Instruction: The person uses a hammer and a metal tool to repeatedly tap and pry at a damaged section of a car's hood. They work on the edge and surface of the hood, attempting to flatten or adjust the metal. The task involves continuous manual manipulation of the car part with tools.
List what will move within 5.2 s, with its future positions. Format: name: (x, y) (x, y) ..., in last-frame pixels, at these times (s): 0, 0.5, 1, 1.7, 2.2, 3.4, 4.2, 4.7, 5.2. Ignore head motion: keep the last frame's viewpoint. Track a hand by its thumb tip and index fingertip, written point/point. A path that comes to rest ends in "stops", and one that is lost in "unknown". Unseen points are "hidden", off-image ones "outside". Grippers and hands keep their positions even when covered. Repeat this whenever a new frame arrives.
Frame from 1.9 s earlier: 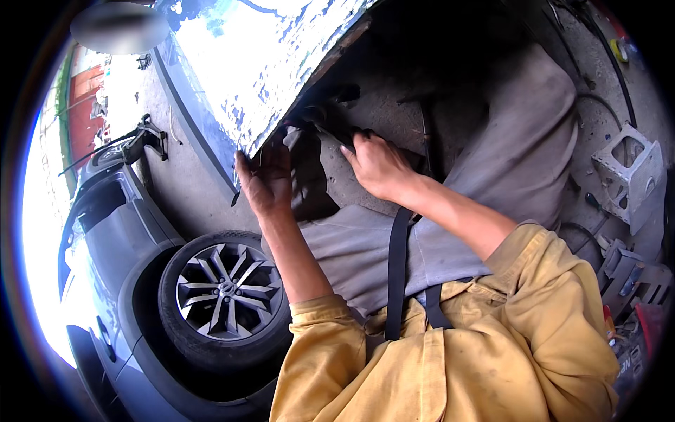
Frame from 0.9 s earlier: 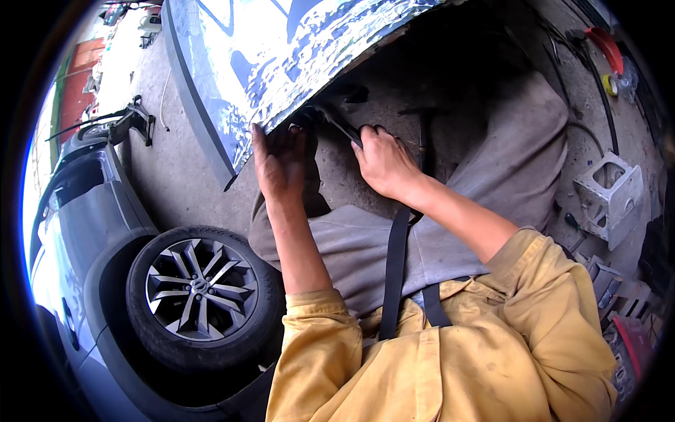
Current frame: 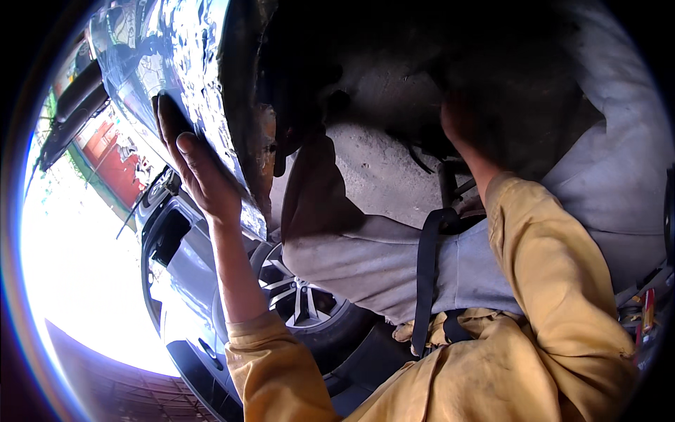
pick hammer with black grip: (447, 100) (397, 121) (340, 237) (334, 237) (345, 235) (342, 239) (340, 241) (324, 255) (345, 243)
left hand: (176, 140)/(169, 100) (208, 195)/(191, 172) (216, 212)/(203, 193) (229, 208)/(207, 201) (225, 210)/(212, 196) (244, 229)/(229, 226) (252, 225)/(231, 220) (251, 223)/(236, 221) (234, 211)/(225, 206)
right hand: (442, 103)/(448, 98) (386, 108)/(383, 115) (329, 225)/(336, 247) (318, 229)/(333, 252) (333, 211)/(341, 234) (328, 223)/(333, 244) (324, 225)/(331, 250) (308, 250)/(323, 269) (336, 220)/(334, 245)

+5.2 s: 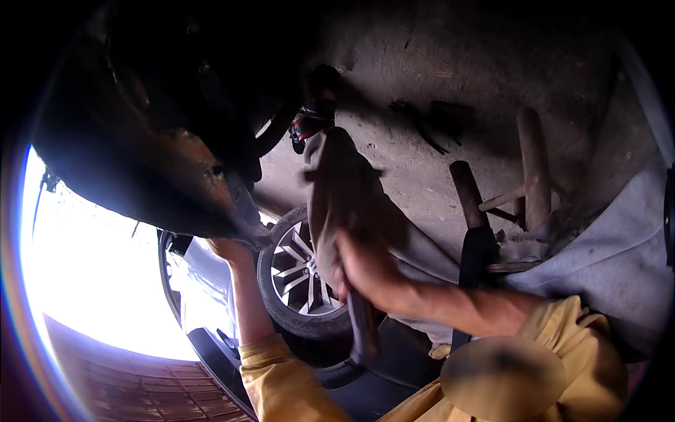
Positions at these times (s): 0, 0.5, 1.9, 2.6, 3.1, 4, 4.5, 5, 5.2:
pick hammer with black grip: (346, 258) (329, 265) (348, 263) (342, 272) (358, 231) (370, 239) (444, 160) (426, 175) (393, 212)
left hand: (224, 211)/(213, 206) (216, 196)/(186, 193) (201, 208)/(181, 203) (160, 176)/(136, 153) (146, 169)/(123, 146) (136, 173)/(124, 139) (110, 137)/(112, 112) (106, 137)/(111, 109) (108, 140)/(106, 118)
right hand: (335, 224)/(335, 254) (308, 250)/(326, 281) (338, 226)/(340, 256) (342, 207)/(350, 252) (350, 207)/(373, 248) (350, 197)/(359, 240) (432, 129)/(428, 143) (416, 119)/(407, 154) (374, 163)/(384, 206)

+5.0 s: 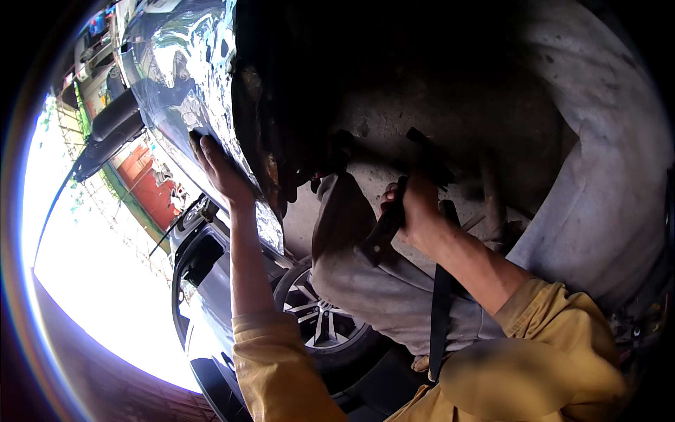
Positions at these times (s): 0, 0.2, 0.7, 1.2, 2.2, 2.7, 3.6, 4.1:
pick hammer with black grip: (401, 200) (377, 220) (393, 205) (384, 217) (390, 211) (378, 227) (361, 233) (379, 221)
left hand: (198, 145)/(195, 129) (199, 147)/(191, 133) (196, 146)/(193, 132) (217, 150)/(187, 135) (237, 226)/(212, 212) (242, 203)/(225, 184) unknown
right hand: (394, 165)/(387, 187) (364, 188)/(370, 215) (382, 170)/(378, 194) (363, 191)/(358, 219) (366, 220)/(362, 244) (384, 208)/(374, 231) (369, 179)/(356, 215) (371, 177)/(368, 198)

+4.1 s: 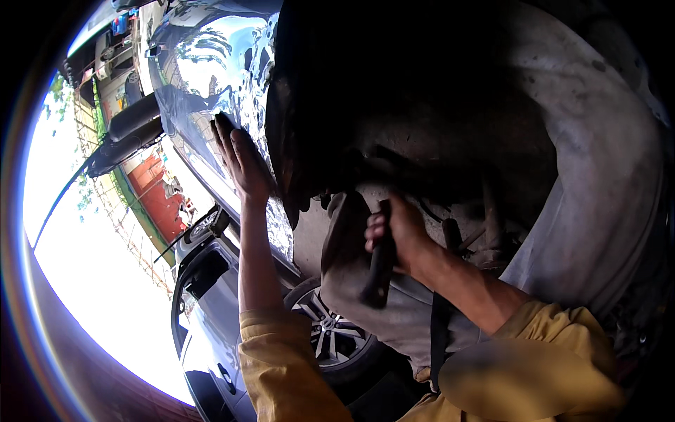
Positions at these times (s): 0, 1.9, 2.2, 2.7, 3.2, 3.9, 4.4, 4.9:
pick hammer with black grip: (386, 224) (363, 223) (384, 208) (372, 200) (394, 176) (403, 147) hidden hidden
left hand: (232, 136)/(220, 114) (225, 171)/(199, 158) (246, 148)/(219, 133) (223, 80)/(222, 61) (222, 85)/(215, 66) (291, 195)/(295, 156) (269, 178)/(276, 125) (269, 170)/(282, 117)
right hand: (380, 190)/(377, 209) (364, 224)/(360, 247) (384, 202)/(375, 226) (369, 161)/(359, 197) (367, 140)/(375, 177) (421, 199)/(421, 193) (349, 135)/(304, 113) (369, 172)/(371, 154)

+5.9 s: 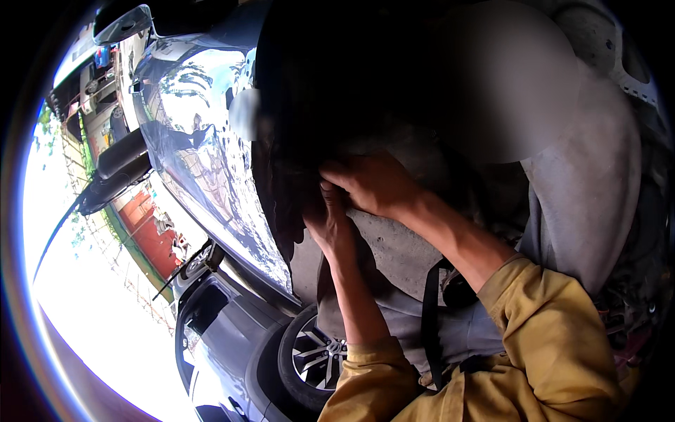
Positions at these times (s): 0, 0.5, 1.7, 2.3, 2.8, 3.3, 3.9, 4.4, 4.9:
left hand: (327, 181)/(318, 166) (284, 168)/(297, 142) (286, 168)/(300, 147) (317, 174)/(290, 161) (290, 172)/(300, 152) (301, 171)/(298, 155) (321, 177)/(287, 165) (309, 180)/(297, 164) (307, 209)/(331, 198)
right hand: (338, 185)/(330, 172) (330, 163)/(320, 140) (353, 171)/(341, 146) (352, 158)/(338, 139) (358, 154)/(346, 135) (355, 149)/(340, 133) (370, 165)/(361, 151) (362, 170)/(355, 156) (351, 191)/(372, 189)

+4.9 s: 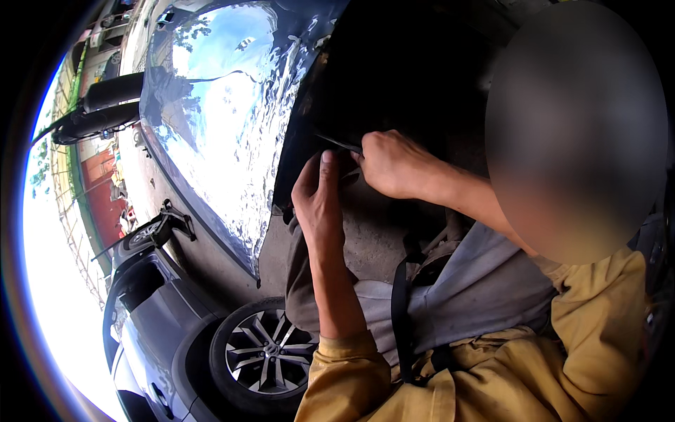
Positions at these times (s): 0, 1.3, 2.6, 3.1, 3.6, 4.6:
long-handled metal pliers: (346, 146) (356, 135) (354, 135) (371, 141) (353, 140) (381, 141)
left hand: (321, 152)/(340, 153) (270, 144)/(256, 133) unknown
right hand: (358, 154)/(373, 161) (346, 141)/(376, 149) (358, 147)/(387, 146) (359, 146)/(373, 144) (358, 155)/(385, 156) (373, 146)/(387, 148)

